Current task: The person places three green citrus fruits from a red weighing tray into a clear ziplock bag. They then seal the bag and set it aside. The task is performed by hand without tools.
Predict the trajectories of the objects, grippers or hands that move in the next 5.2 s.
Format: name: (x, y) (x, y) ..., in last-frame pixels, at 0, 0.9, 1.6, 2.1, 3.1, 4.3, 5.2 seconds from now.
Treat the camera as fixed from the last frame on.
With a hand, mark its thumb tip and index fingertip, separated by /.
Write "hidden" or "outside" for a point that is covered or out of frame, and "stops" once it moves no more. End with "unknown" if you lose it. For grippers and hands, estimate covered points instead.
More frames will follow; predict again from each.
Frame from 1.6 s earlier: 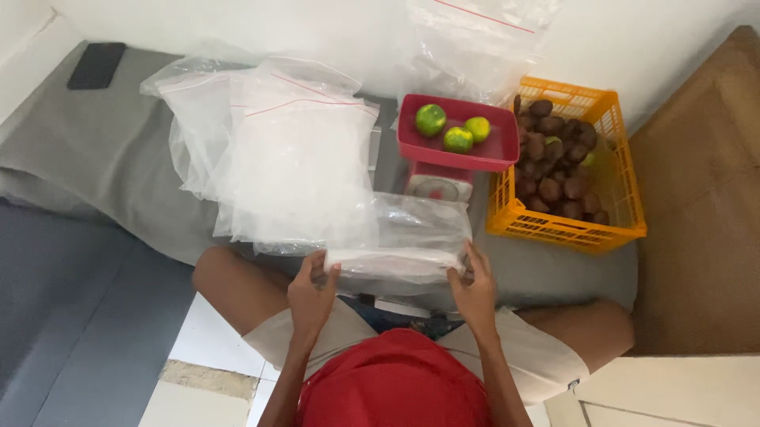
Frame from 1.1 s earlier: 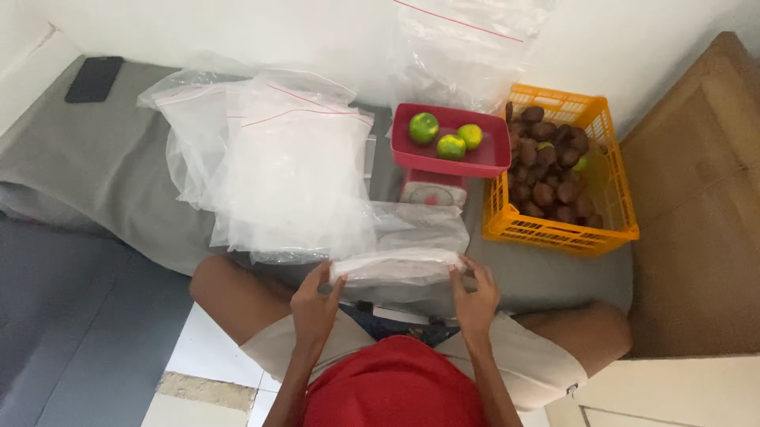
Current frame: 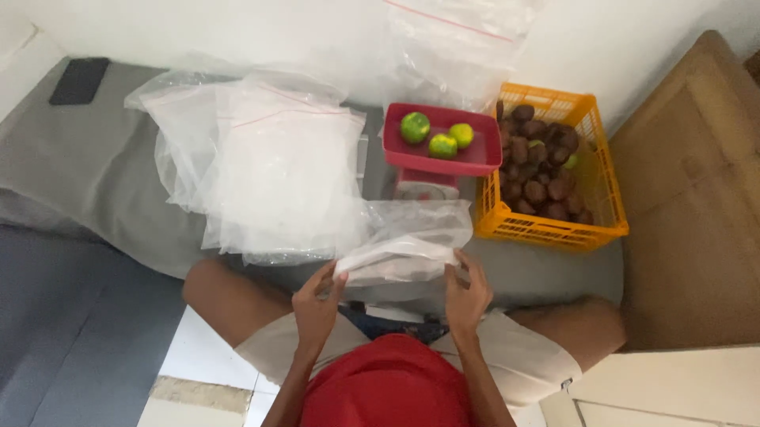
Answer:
clear ziplock bag: (398, 247) (381, 283) (385, 285) (378, 286) (390, 263) (386, 257) (394, 259)
left hand: (345, 278)/(336, 264) (317, 271)/(325, 274) (327, 274)/(314, 301) (324, 274)/(318, 292) (333, 279)/(322, 246) (335, 277)/(318, 254) (339, 278)/(326, 257)
right hand: (450, 266)/(456, 254) (448, 280)/(441, 279) (446, 280)/(444, 284) (434, 286)/(425, 266) (443, 290)/(459, 245) (441, 280)/(455, 248) (452, 270)/(459, 258)

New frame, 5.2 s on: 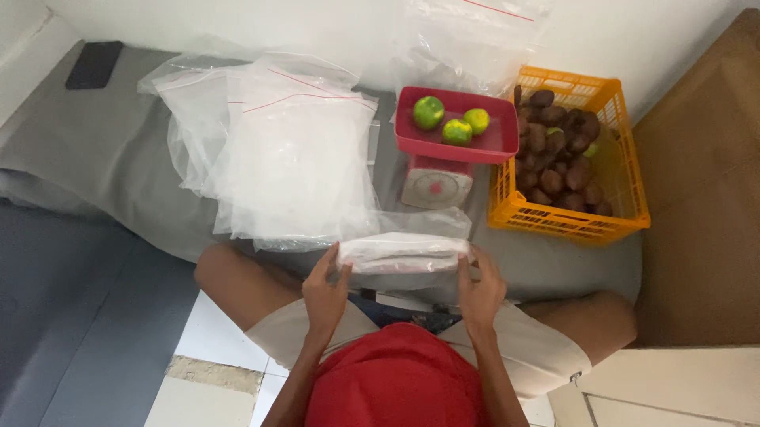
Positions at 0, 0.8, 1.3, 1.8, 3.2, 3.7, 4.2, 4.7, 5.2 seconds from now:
clear ziplock bag: (403, 244) (397, 268) (402, 271) (389, 272) (393, 258) (400, 258) (394, 262) (395, 260) (401, 261)
left hand: (346, 263)/(334, 242) (339, 259)/(342, 255) (336, 252)/(348, 255) (332, 254)/(328, 269) (321, 257)/(321, 270) (336, 260)/(324, 242) (334, 257)/(334, 238) (342, 262)/(329, 225) (360, 305)/(320, 226)
right hand: (462, 257)/(469, 245) (456, 261)/(453, 253) (466, 264)/(458, 268) (454, 265)/(451, 276) (451, 265)/(466, 236) (446, 263)/(465, 230) (440, 273)/(456, 238) (443, 268)/(470, 223) (441, 299)/(478, 227)

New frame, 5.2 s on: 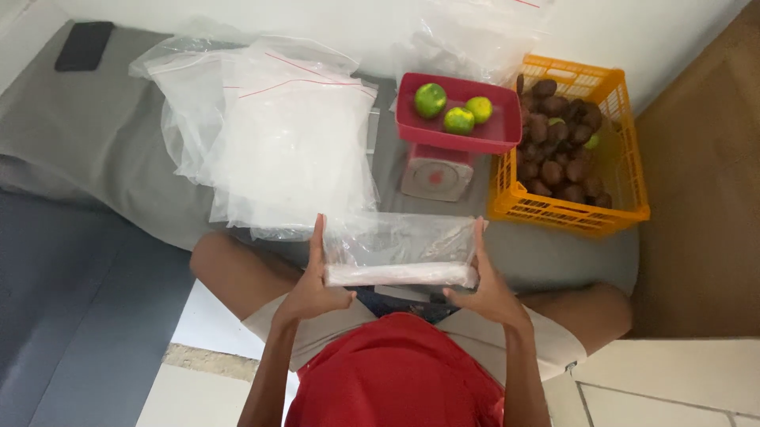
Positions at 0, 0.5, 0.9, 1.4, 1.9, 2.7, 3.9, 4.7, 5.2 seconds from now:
clear ziplock bag: (400, 251) (406, 228) (405, 225) (410, 230) (402, 238) (431, 230) (437, 218) (432, 216) (441, 220)
large green citrus fruit: (430, 100) (430, 100) (430, 100) (430, 100) (430, 100) (430, 100) (429, 98) (440, 123) (417, 220)
left hand: (359, 296)/(318, 216) (345, 251)/(331, 225) (343, 244)/(333, 226) (354, 240)/(343, 227) (364, 223)/(349, 211) (381, 235)/(392, 210) (396, 233)/(404, 214) (392, 234)/(400, 207) (402, 235)/(406, 204)
right hand: (440, 290)/(479, 218) (452, 266)/(466, 219) (457, 248)/(467, 222) (470, 243)/(480, 227) (447, 259)/(453, 237) (472, 250)/(471, 232) (415, 111)/(445, 85) (444, 125)/(454, 117) (415, 221)/(427, 203)

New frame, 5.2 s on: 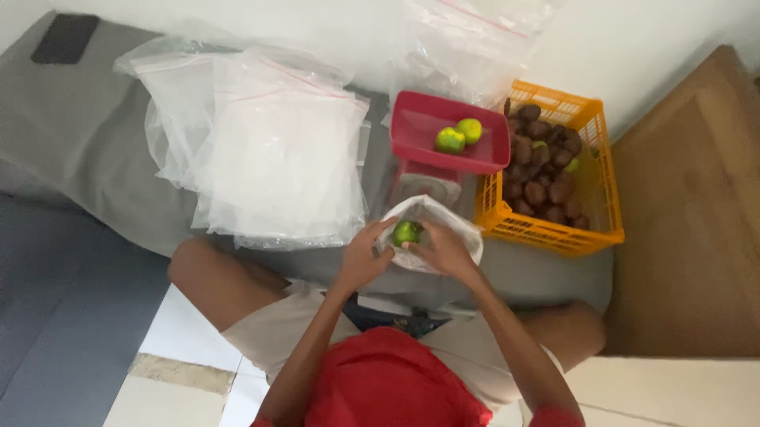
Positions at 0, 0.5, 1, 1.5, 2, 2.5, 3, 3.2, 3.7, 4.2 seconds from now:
green-yellow mottled citrus fruit: (450, 140) (450, 140) (450, 140) (450, 140) (449, 135) (463, 120) (428, 218) (425, 236) (413, 234) (416, 234)
right hand: (405, 235)/(416, 217) (393, 244)/(397, 227) (406, 237)/(405, 236) (469, 140)/(481, 138) (438, 136)/(467, 132) (448, 122)/(476, 116) (426, 224)/(432, 204) (422, 252)/(428, 224) (420, 246)/(413, 225) (463, 170)/(465, 157)

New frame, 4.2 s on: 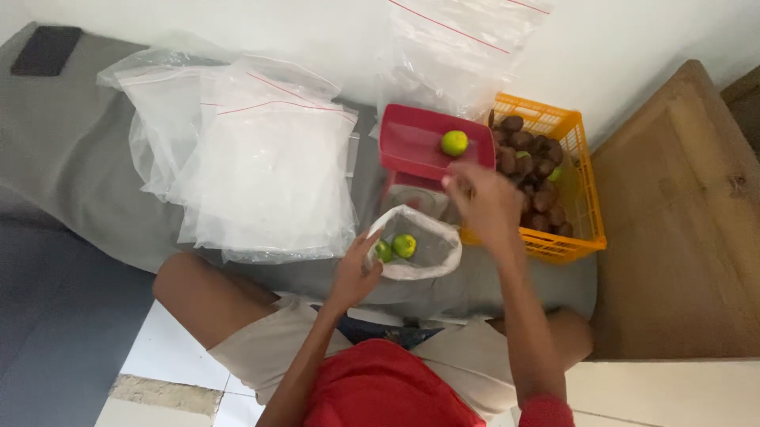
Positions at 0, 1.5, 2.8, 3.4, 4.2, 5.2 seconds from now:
clear ziplock bag: (414, 243) (411, 245) (408, 252) (411, 260) (413, 276) (419, 250)
large green citrus fruit: (382, 250) (382, 250) (382, 250) (384, 254) (387, 273) (385, 255)
green-yellow mottled citrus fruit: (404, 246) (404, 246) (404, 246) (406, 249) (405, 273) (415, 262)
small yellow-green citrus fruit: (454, 144) (432, 243) (443, 238) (434, 258) (432, 276) (441, 261)
left hand: (380, 263)/(383, 228) (378, 263)/(382, 230) (370, 264)/(360, 238) (375, 261)/(364, 256) (378, 266)/(374, 265) (350, 230)/(348, 226)
right hand: (449, 183)/(450, 171) (427, 254)/(435, 230) (442, 255)/(462, 236) (445, 258)/(451, 272) (449, 280)/(451, 281) (489, 263)/(494, 252)

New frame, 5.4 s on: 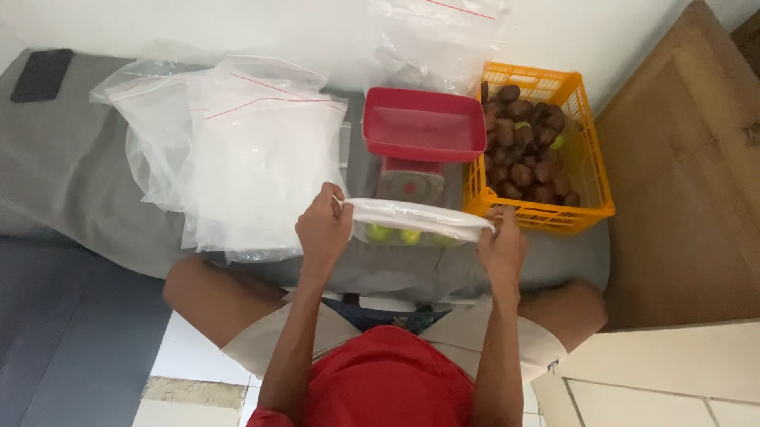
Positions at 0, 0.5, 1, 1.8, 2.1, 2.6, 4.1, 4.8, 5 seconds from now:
clear ziplock bag: (417, 223) (416, 239) (407, 240) (410, 258) (414, 254) (415, 261) (408, 245) stops
large green citrus fruit: (380, 231) (381, 230) (378, 234) (377, 242) (377, 245) (375, 273) (371, 224) (372, 237) (371, 242)
green-yellow mottled citrus fruit: (410, 235) (405, 235) (405, 235) (403, 241) (403, 243) (407, 275) (402, 228) (399, 239) hidden
small yellow-green citrus fruit: (443, 238) (438, 242) (435, 240) (435, 257) (436, 254) (444, 275) hidden (436, 241) (435, 244)
left hand: (344, 208)/(341, 202) (357, 223)/(351, 223) (338, 230)/(350, 224) (367, 257)/(357, 254) (355, 249)/(348, 248) (334, 241)/(330, 240) (346, 238)/(340, 241) (333, 232)/(342, 235) (338, 237)/(339, 241)
right hand: (489, 228)/(492, 214) (471, 247)/(476, 239) (477, 250)/(473, 238) (450, 262)/(459, 263) (470, 257)/(479, 261) (494, 257)/(507, 261) (465, 258)/(467, 254) (485, 252)/(482, 248) (478, 253)/(480, 249)

